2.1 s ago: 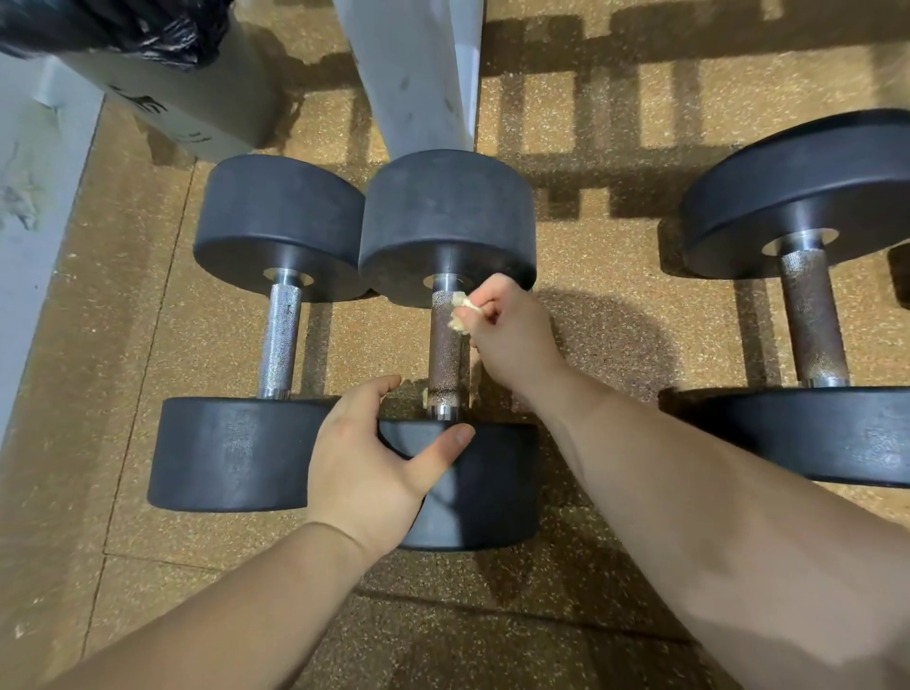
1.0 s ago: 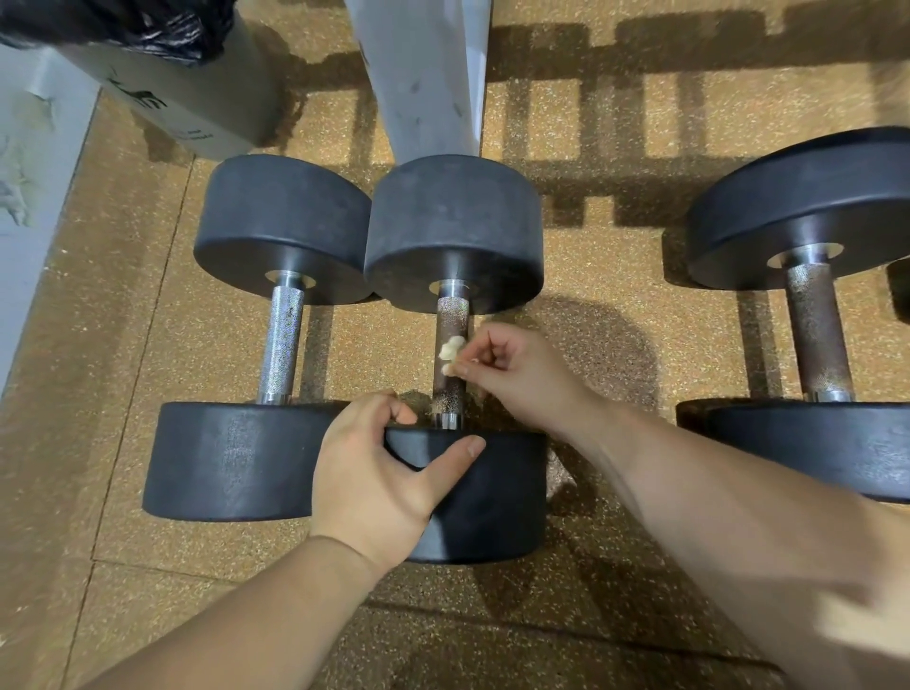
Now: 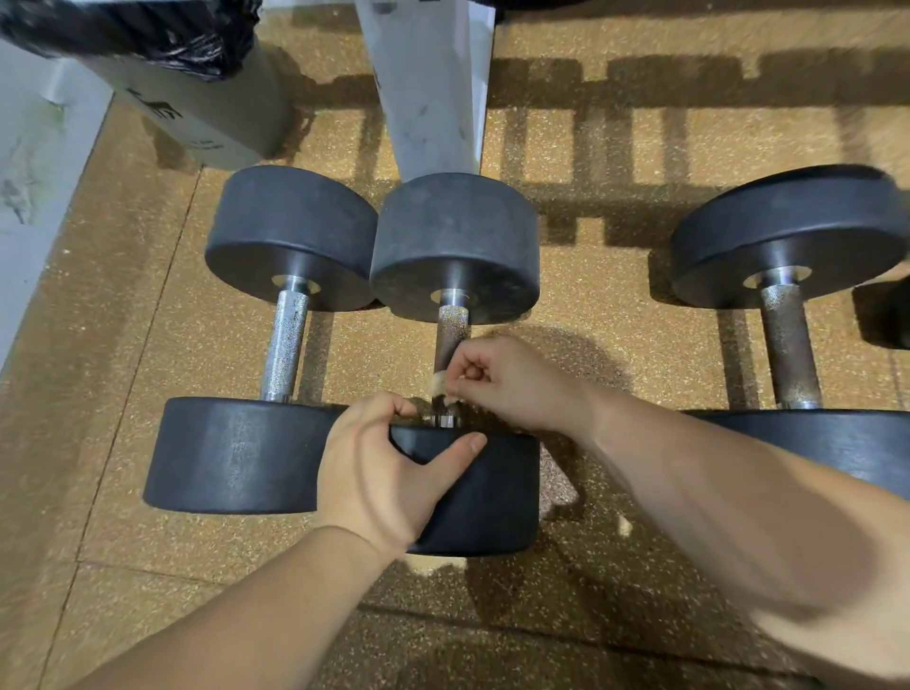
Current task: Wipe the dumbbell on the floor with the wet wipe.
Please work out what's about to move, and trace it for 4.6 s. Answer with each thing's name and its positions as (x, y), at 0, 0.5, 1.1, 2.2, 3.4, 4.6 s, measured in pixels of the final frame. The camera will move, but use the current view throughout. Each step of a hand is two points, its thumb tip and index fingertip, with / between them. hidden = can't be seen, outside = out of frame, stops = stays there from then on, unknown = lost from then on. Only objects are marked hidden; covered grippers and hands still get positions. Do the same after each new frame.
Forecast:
small crumpled wet wipe: (441, 384) (441, 330) (457, 340) (290, 358) (250, 367) (284, 310)
black dumbbell with rusty handle: (451, 363) (458, 368) (465, 370) (535, 364) stops
left hand: (474, 438)/(419, 422) (511, 436)/(439, 414) (447, 422)/(432, 395) (236, 378)/(226, 373) (223, 378)/(215, 374) (264, 385)/(249, 364)
right hand: (448, 385)/(450, 386) (451, 325)/(448, 339) (456, 335)/(457, 337) (297, 350)/(296, 353) (264, 363)/(270, 372) (296, 305)/(303, 321)

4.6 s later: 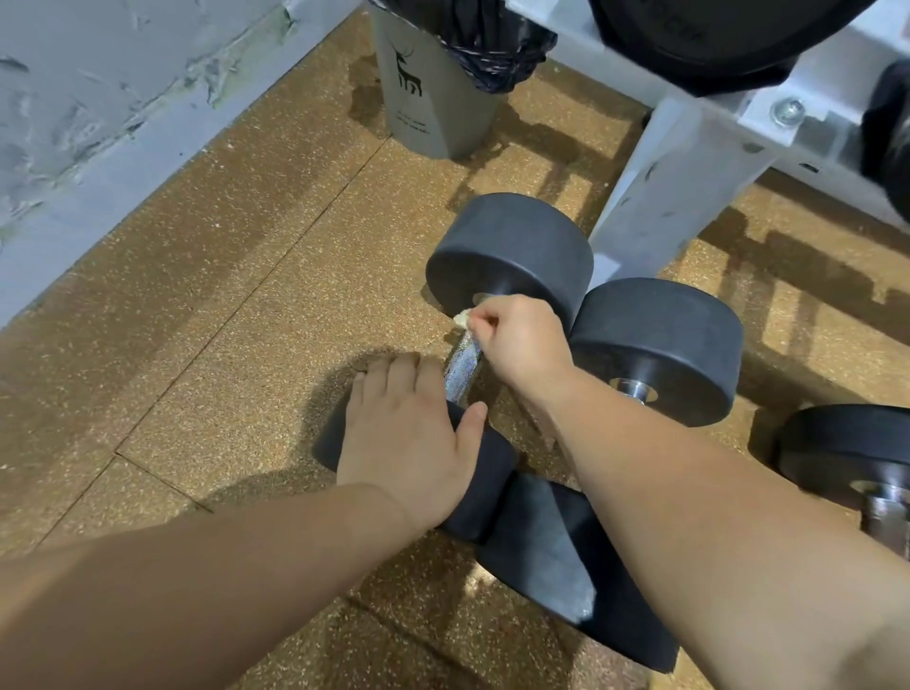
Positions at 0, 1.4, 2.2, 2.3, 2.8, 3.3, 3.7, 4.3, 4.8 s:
small crumpled wet wipe: (464, 319) (502, 358) (504, 340) (489, 360) (463, 359) (454, 368) (423, 320) (375, 301) (381, 264)
black dumbbell with shiny chrome handle: (464, 361) (514, 385) (514, 382) (507, 382) (478, 362) (475, 352) (426, 333) (369, 302) (368, 310)
left hand: (476, 396)/(433, 359) (538, 445)/(475, 361) (542, 463)/(470, 354) (530, 459)/(461, 351) (462, 400)/(411, 337) (516, 443)/(423, 339) (403, 366)/(351, 310) (330, 332)/(287, 283) (347, 343)/(299, 285)
right hand: (478, 320)/(475, 336) (511, 355)/(504, 362) (520, 334)/(508, 342) (500, 356)/(488, 366) (473, 359)/(471, 370) (466, 370)/(465, 371) (434, 321)/(432, 328) (384, 306)/(379, 312) (397, 267)/(391, 276)

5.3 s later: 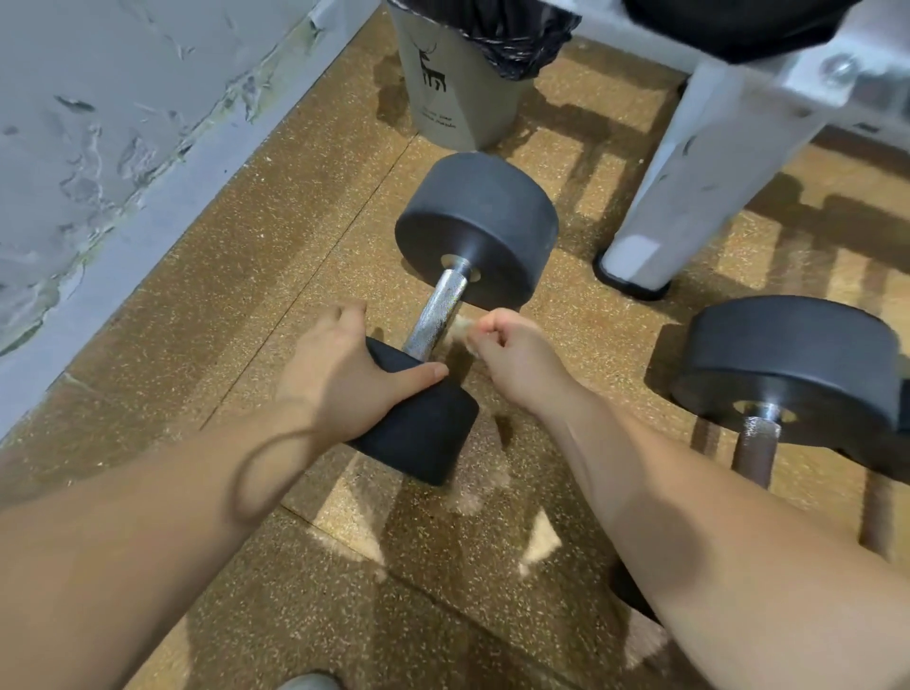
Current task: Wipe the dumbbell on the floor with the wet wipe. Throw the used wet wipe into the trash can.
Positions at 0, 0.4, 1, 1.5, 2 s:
small crumpled wet wipe: (461, 330) (560, 320) hidden hidden hidden
black dumbbell with shiny chrome handle: (437, 313) (507, 333) (543, 345) stops
left hand: (446, 367)/(365, 307) (532, 481)/(491, 366) unknown
right hand: (470, 323)/(471, 341) (581, 323)/(565, 327) unknown

